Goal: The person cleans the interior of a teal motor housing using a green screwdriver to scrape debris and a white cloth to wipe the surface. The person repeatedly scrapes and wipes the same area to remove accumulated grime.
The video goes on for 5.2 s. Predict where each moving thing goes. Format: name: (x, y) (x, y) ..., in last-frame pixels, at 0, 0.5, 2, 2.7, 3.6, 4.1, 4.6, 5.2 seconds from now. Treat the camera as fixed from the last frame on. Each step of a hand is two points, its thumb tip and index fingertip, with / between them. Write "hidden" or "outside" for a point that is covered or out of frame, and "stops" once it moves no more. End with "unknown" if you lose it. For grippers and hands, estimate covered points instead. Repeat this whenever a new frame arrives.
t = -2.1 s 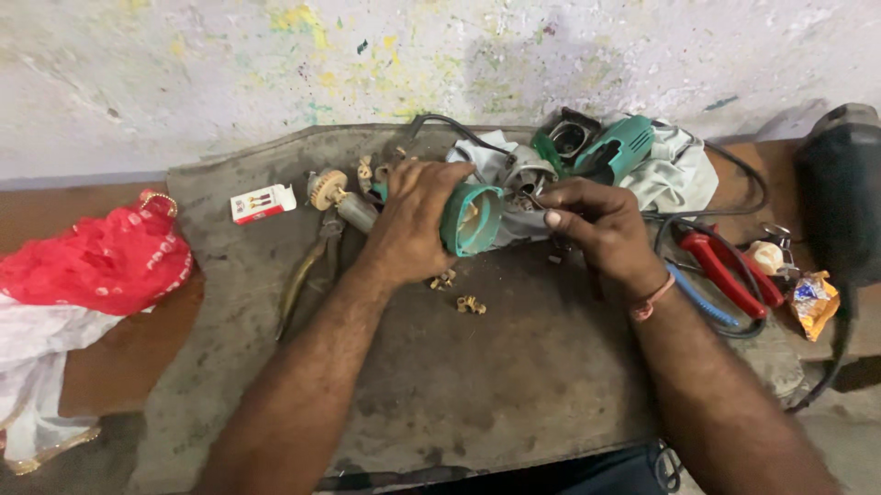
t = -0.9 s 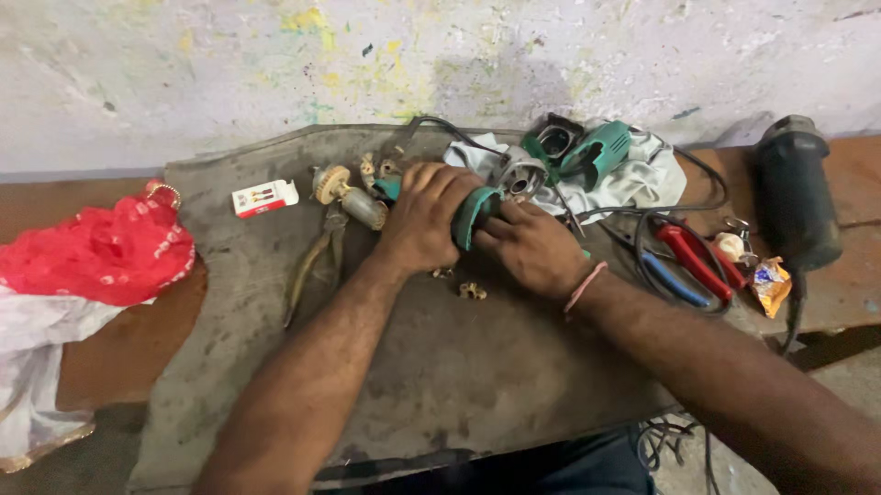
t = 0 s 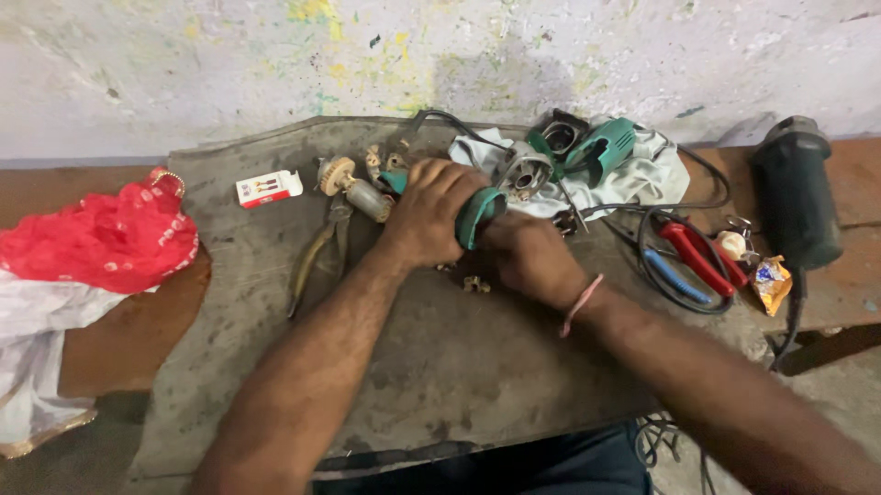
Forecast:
green flexible strip: hidden hidden (502, 297) hidden hidden (605, 255) (598, 268) (600, 251)
left hand: (465, 222)/(487, 179) (474, 220)/(486, 179) (484, 224)/(489, 178) (486, 217)/(483, 169) (478, 223)/(489, 178) stops
right hand: (496, 248)/(478, 235) (496, 250)/(485, 239) (497, 245)/(486, 232) (574, 234)/(584, 225) (525, 215)/(532, 206) (514, 252)/(501, 232) (507, 263)/(497, 244) (507, 262)/(487, 248)

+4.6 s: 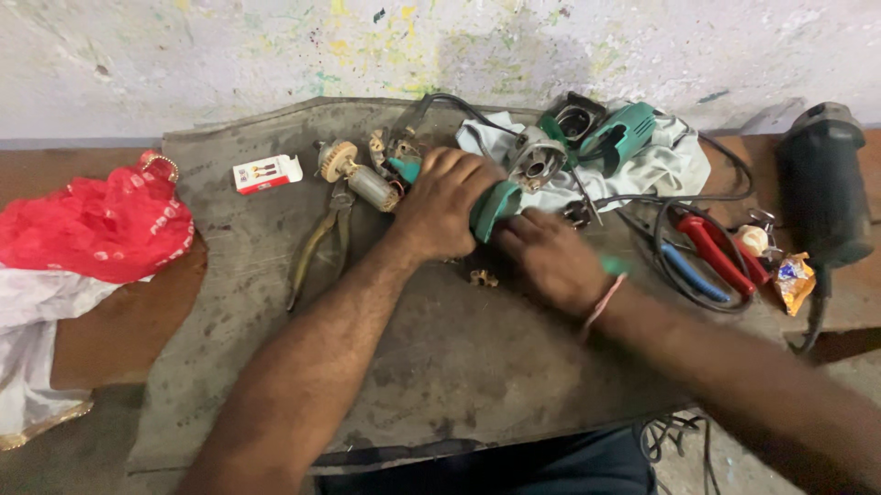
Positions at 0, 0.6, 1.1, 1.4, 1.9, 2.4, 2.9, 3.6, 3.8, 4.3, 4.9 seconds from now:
teal motor housing: (485, 208) (488, 207) (489, 208) (487, 198) (490, 199) (472, 143) (474, 138) (487, 178) stops
teal vented rear cover: (618, 136) (618, 136) (618, 136) (618, 136) (618, 136) (618, 136) (618, 136) (633, 128) (635, 130) (644, 147) (679, 176)
green flexible strip: (614, 265) (622, 250) (629, 236) (634, 228) (709, 262) (715, 284) (767, 300) (662, 255) stops
left hand: (476, 213)/(503, 173) (481, 211)/(506, 173) (476, 210)/(506, 173) (470, 204)/(498, 165) (490, 218)/(504, 166) (476, 185)/(532, 179) (481, 170)/(536, 161) (498, 192)/(484, 136) (496, 191)/(480, 132) (495, 193)/(485, 134) (497, 193)/(489, 135)
right hand: (517, 257)/(506, 236) (517, 256)/(495, 241) (510, 245)/(501, 237) (518, 245)/(511, 228) (590, 197)/(581, 186) (597, 215)/(591, 209) (594, 228)/(592, 218) (611, 133)/(678, 82) (611, 149)/(657, 99) (619, 167)/(652, 115) (728, 115)/(738, 121)

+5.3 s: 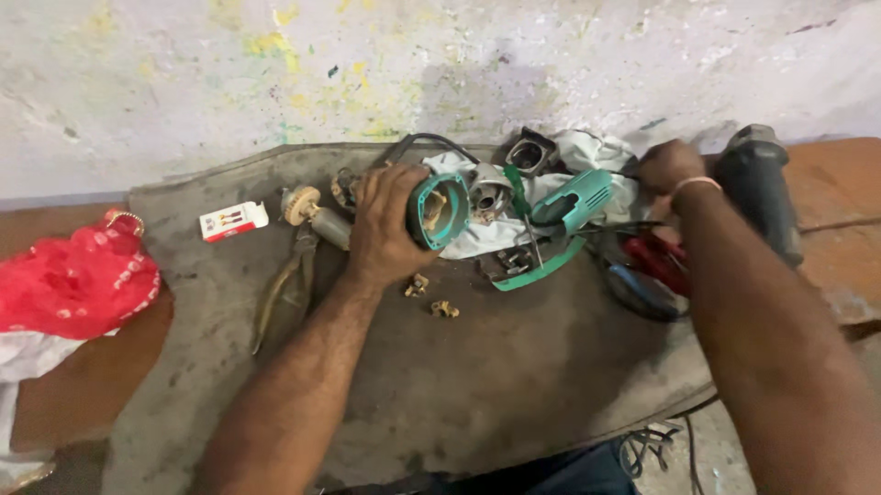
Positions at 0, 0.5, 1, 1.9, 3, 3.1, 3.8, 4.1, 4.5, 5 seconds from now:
teal motor housing: (435, 210) (440, 211) (446, 214) (440, 221) (447, 227) (445, 226) (443, 223) (436, 222) (440, 223) (430, 215)
white cloth: (599, 158) (646, 116) (562, 187) (553, 205) (556, 207) (560, 206) (530, 219) (538, 211) (550, 201) (555, 204)
left hand: (446, 224)/(424, 170) (448, 223)/(428, 171) (452, 226)/(429, 178) (454, 221)/(441, 184) (451, 234)/(449, 191) (453, 230)/(446, 189) (450, 228)/(439, 185) (450, 228)/(439, 188) (440, 231)/(446, 193) (454, 228)/(436, 184)
right hand: (636, 173)/(646, 176) (769, 67)/(770, 64) (519, 202)/(525, 185) (462, 256)/(452, 246) (467, 273)/(453, 250) (470, 262)/(448, 239) (564, 201)/(570, 194) (452, 279)/(448, 237) (462, 261)/(457, 239) (467, 252)/(452, 239)

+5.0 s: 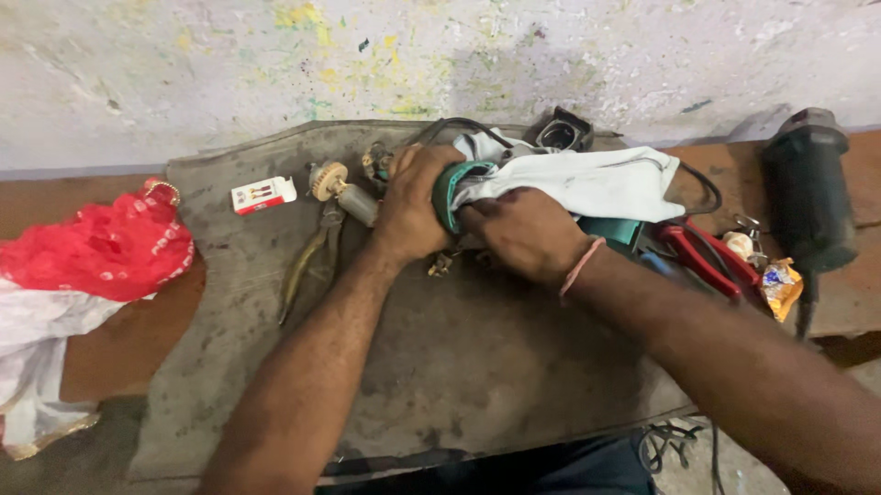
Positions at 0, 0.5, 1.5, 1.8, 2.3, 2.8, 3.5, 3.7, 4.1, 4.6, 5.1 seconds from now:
teal motor housing: (452, 194) (449, 186) (420, 171) (427, 170) (420, 170) (419, 169) (420, 166) (421, 167) (428, 171) (440, 185) (430, 182)
white cloth: (585, 183) (576, 171) (561, 172) (568, 162) (565, 169) (571, 168) (571, 172) (572, 168) (561, 150) (565, 181) (564, 181)
left hand: (476, 208)/(459, 161) (465, 201)/(438, 143) (454, 194)/(419, 128) (450, 184)/(408, 124) (444, 186)/(403, 123) (446, 184)/(403, 120) (444, 185)/(402, 120) (444, 184)/(402, 119) (449, 187)/(410, 123) (456, 198)/(450, 147) (459, 198)/(429, 138)
right hand: (489, 233)/(474, 219) (586, 190)/(586, 154) (454, 213)/(439, 179) (505, 175)/(506, 145) (482, 181)/(468, 177) (478, 186)/(467, 168) (480, 187)/(471, 171) (488, 174)/(481, 172) (539, 158)/(520, 139) (434, 255)/(444, 192) (484, 225)/(463, 215)

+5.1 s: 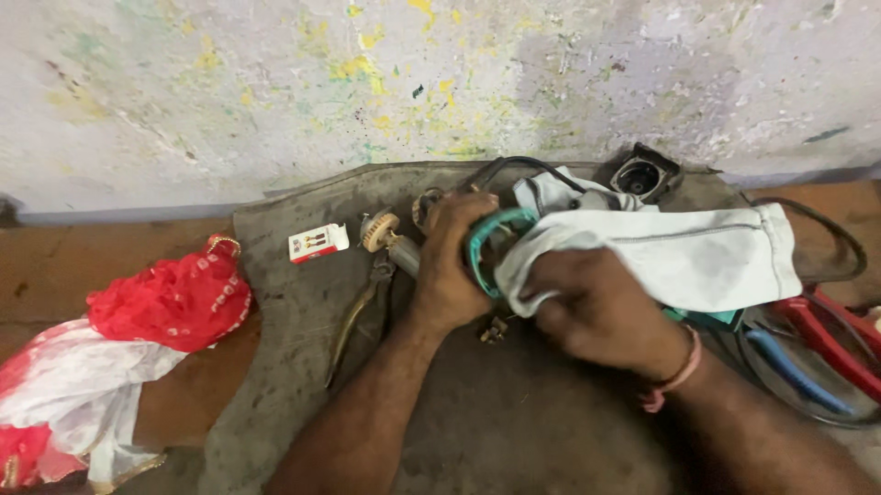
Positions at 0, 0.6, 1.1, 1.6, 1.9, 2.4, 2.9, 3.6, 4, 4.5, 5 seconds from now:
teal motor housing: (490, 250) (474, 241) (451, 251) (473, 254) (505, 253) (511, 246) (511, 256) (510, 262) (501, 262) (507, 255) (499, 254)
white cloth: (654, 257) (669, 247) (637, 233) (641, 243) (659, 245) (666, 254) (656, 265) (655, 274) (657, 272) (646, 288) (648, 305)
left hand: (523, 266)/(489, 206) (511, 263)/(461, 191) (503, 279)/(440, 195) (513, 273)/(461, 204) (522, 267)/(491, 206) (520, 254)/(508, 199) (510, 267)/(525, 216) (507, 259)/(524, 220) (511, 270)/(516, 221) (515, 262)/(510, 217) (513, 264)/(506, 214)
right hand: (551, 304)/(526, 289) (527, 282)/(519, 236) (502, 301)/(498, 255) (529, 284)/(510, 240) (551, 256)/(526, 234) (558, 257)/(538, 235) (517, 323)/(515, 278) (507, 324)/(504, 274) (511, 308)/(505, 272) (613, 287)/(620, 270) (540, 299)/(548, 258)

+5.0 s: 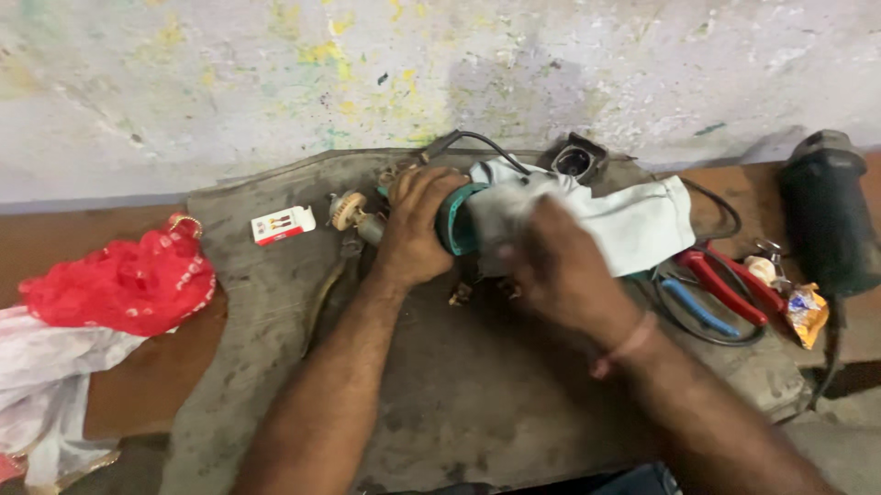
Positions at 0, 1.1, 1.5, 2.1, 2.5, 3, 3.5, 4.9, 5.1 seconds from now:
teal motor housing: (456, 219) (451, 205) (451, 207) (452, 210) (452, 208) (454, 208) (456, 217) (473, 237) (477, 237)
white cloth: (585, 224) (553, 228) (553, 228) (553, 228) (553, 228) (553, 228) (544, 221) (566, 225) (578, 220)
green screwdriver: hidden (596, 289) (615, 299) (646, 314) (629, 349) hidden hidden hidden hidden
left hand: (467, 228)/(462, 181) (467, 230)/(462, 169) (472, 225)/(466, 170) (476, 228)/(465, 171) (472, 224)/(466, 170) (475, 226)/(467, 173) (469, 229)/(471, 182) (473, 245)/(497, 209) (478, 244)/(498, 204)
right hand: (497, 245)/(504, 208) (582, 322)/(603, 295) (612, 279)/(622, 273) (728, 221)/(742, 213) (612, 270)/(628, 255) (620, 315)/(621, 270) (518, 278)/(501, 244) (510, 283)/(506, 265) (499, 270)/(491, 251)

